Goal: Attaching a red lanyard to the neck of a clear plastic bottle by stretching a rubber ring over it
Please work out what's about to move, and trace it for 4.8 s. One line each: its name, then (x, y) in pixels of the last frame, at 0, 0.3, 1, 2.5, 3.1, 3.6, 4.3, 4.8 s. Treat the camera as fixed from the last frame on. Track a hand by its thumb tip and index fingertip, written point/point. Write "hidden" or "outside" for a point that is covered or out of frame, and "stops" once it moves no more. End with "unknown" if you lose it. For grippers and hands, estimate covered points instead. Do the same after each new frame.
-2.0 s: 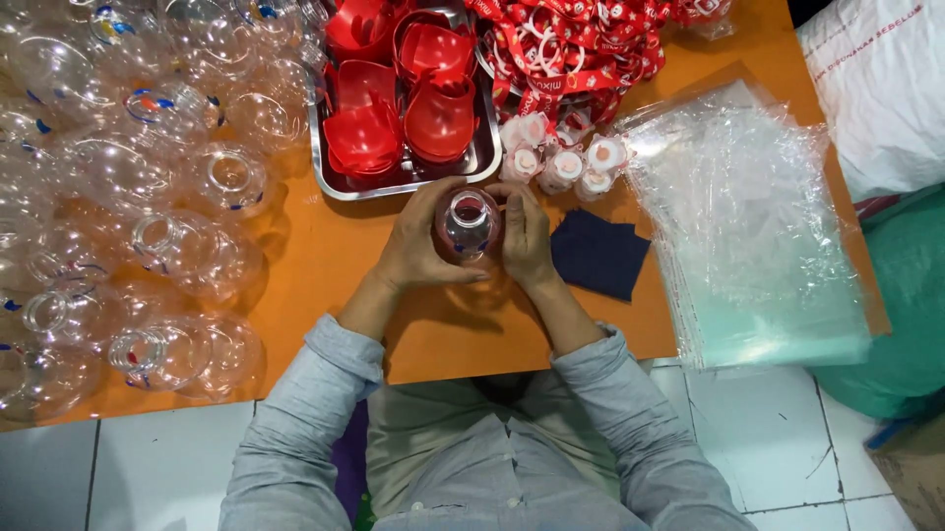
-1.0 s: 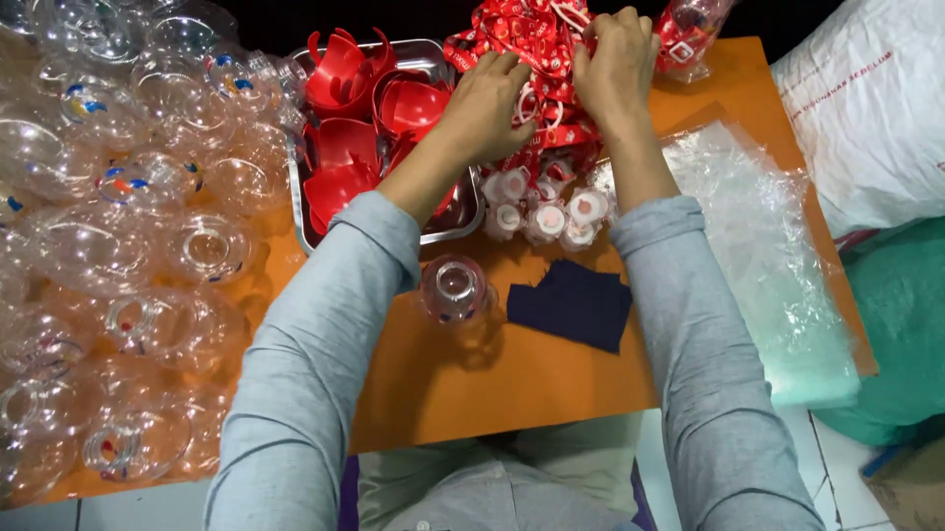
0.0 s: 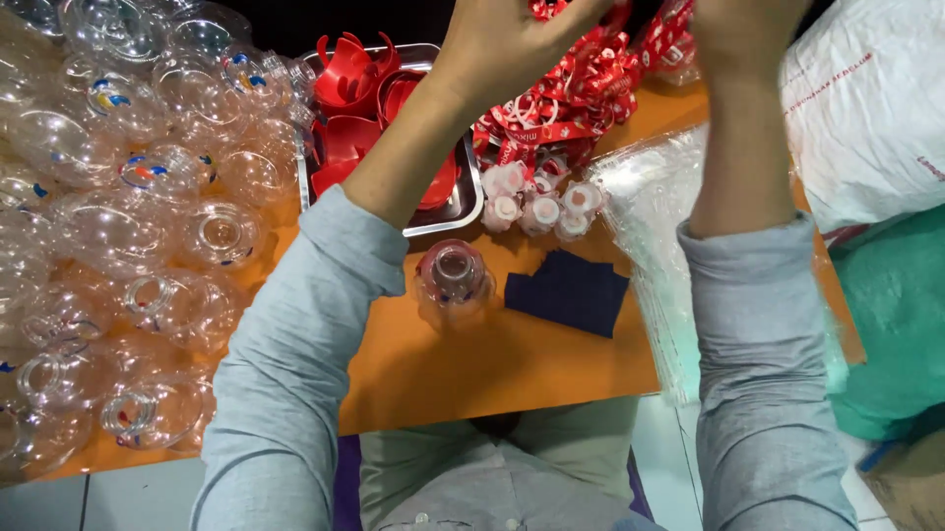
red lanyard with rubber ring: (650, 30) (621, 111) (544, 330) (490, 348) (482, 339) (485, 342) (486, 354) (496, 343)

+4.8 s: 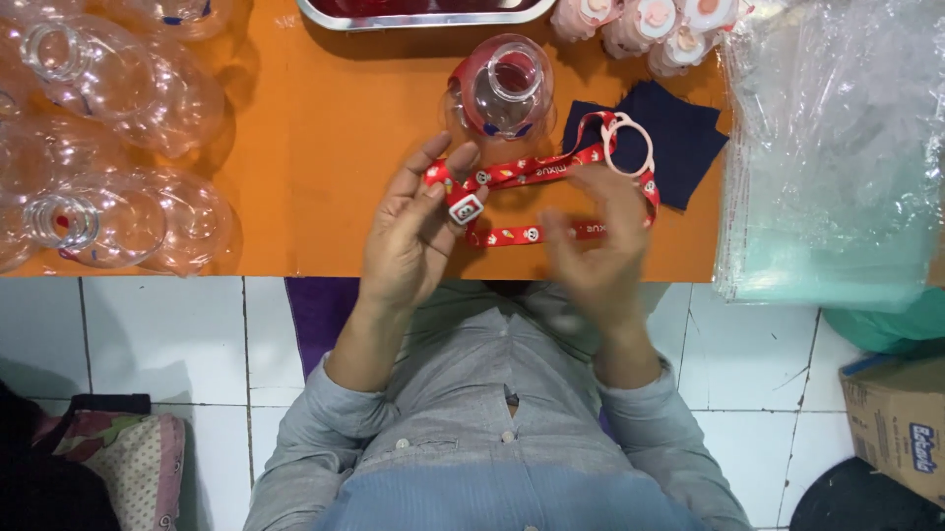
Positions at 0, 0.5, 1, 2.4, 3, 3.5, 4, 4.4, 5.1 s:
red lanyard with rubber ring: (543, 187) (552, 184) (555, 187) (509, 194) (509, 205) (523, 239) (509, 254) (602, 251) (585, 150)
left hand: (440, 187)/(442, 137) (468, 208)/(467, 151) (485, 251)/(486, 198) (397, 215)/(385, 174) (546, 285)/(543, 268) (517, 372)/(500, 340) (492, 369)/(451, 312) (615, 227)/(588, 220) (368, 62)/(390, 87)
right hand: (545, 207)/(572, 169) (475, 234)/(490, 198) (506, 252)/(505, 210) (580, 243)/(588, 208) (585, 182)/(592, 155) (616, 144)/(612, 120) (581, 191)/(593, 144) (594, 319)/(597, 282) (833, 182)/(822, 182)

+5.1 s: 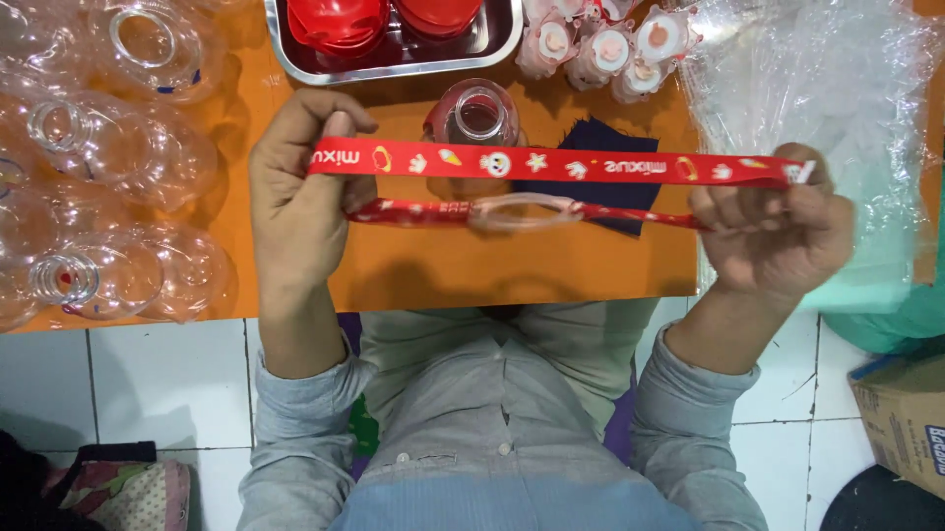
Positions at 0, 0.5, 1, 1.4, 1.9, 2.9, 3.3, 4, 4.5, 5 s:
red lanyard with rubber ring: (546, 180) (514, 192) (492, 217) (492, 212) (498, 215) (456, 224) (459, 227) (457, 227) (437, 194) (469, 195)
left hand: (340, 117)/(363, 136) (386, 226)/(376, 213) (373, 248)/(364, 228) (397, 227)/(388, 208) (436, 224)/(430, 203) (487, 234)/(487, 222) (493, 240)/(489, 207) (421, 233)/(415, 231) (253, 174)/(245, 151) (351, 233)/(334, 193)
right hand: (784, 193)/(773, 195) (711, 146)/(694, 171) (630, 206)/(638, 218) (621, 190)/(626, 199) (609, 197)/(610, 211) (514, 238)/(510, 196) (508, 242)/(503, 201) (514, 239)/(511, 203) (610, 199)/(610, 183) (599, 201)/(614, 201)

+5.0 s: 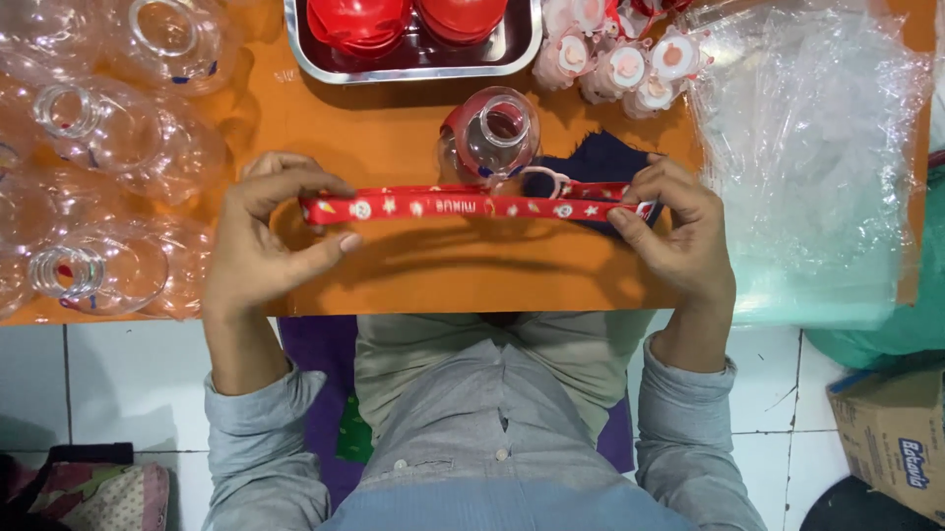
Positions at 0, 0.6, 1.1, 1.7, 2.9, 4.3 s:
red lanyard with rubber ring: (480, 202) (474, 233) (490, 236) (492, 217) (493, 211) (470, 226)
left hand: (360, 236)/(344, 195) (483, 232)/(464, 201) (497, 234)/(489, 236) (464, 146)/(465, 149) (445, 104)/(448, 132) (450, 141)/(428, 157)
right hand: (605, 214)/(620, 215) (540, 209)/(545, 197) (545, 205)/(539, 204) (541, 152)/(539, 161) (539, 108)/(545, 137) (533, 149)/(535, 165)

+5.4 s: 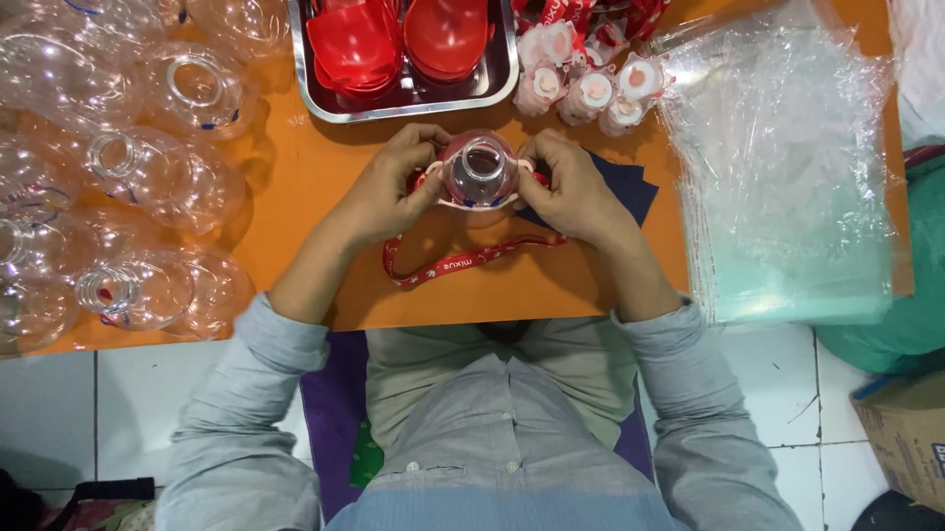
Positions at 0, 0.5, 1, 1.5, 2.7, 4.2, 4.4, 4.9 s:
clear plastic bottle with red shell: (478, 171) (479, 168) (479, 154) (475, 148) (491, 166) (492, 169) (499, 160) (499, 160)
left hand: (445, 169)/(434, 183) (446, 160)/(442, 180) (445, 157)/(447, 179) (439, 149)/(442, 170) (507, 213)/(485, 134) (441, 154)/(435, 162) (440, 175)/(434, 174) (389, 186)/(394, 142)
right hand: (516, 167)/(525, 178) (521, 158)/(530, 154) (498, 188)/(504, 183) (506, 175)/(502, 177) (535, 165)/(538, 185) (478, 217)/(496, 128) (517, 212)/(547, 123) (558, 181)/(563, 169)

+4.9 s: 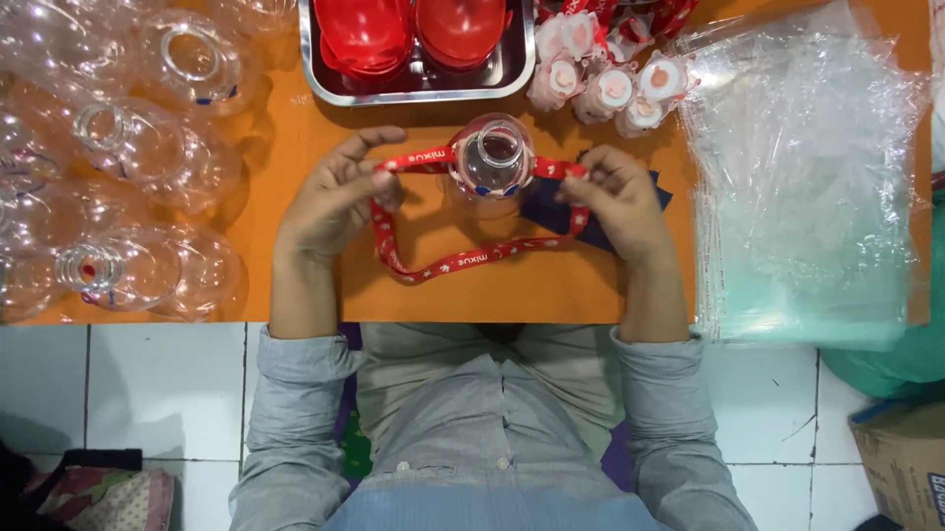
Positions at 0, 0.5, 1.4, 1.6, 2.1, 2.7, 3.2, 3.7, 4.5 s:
red lanyard with rubber ring: (475, 221) (484, 203) (483, 204) (488, 205) (494, 201) (483, 213) (501, 163) (475, 185) (515, 117)
dark blue cloth: (594, 209) (594, 209) (594, 209) (594, 209) (594, 209) (594, 209) (594, 209) (620, 203) (706, 224)
left hand: (390, 178)/(398, 131) (319, 155)/(335, 131) (366, 205)/(357, 153) (366, 203)/(357, 158) (424, 237)/(423, 208) (403, 225)/(416, 223) (424, 191)/(419, 170) (439, 186)/(428, 172) (420, 89)/(402, 127)
right hand: (567, 184)/(573, 171) (642, 167)/(621, 145) (614, 170)/(637, 144) (610, 175)/(632, 150) (552, 229)/(551, 206) (574, 235)/(568, 210) (611, 175)/(650, 131) (614, 237)/(617, 205) (615, 139)/(631, 92)

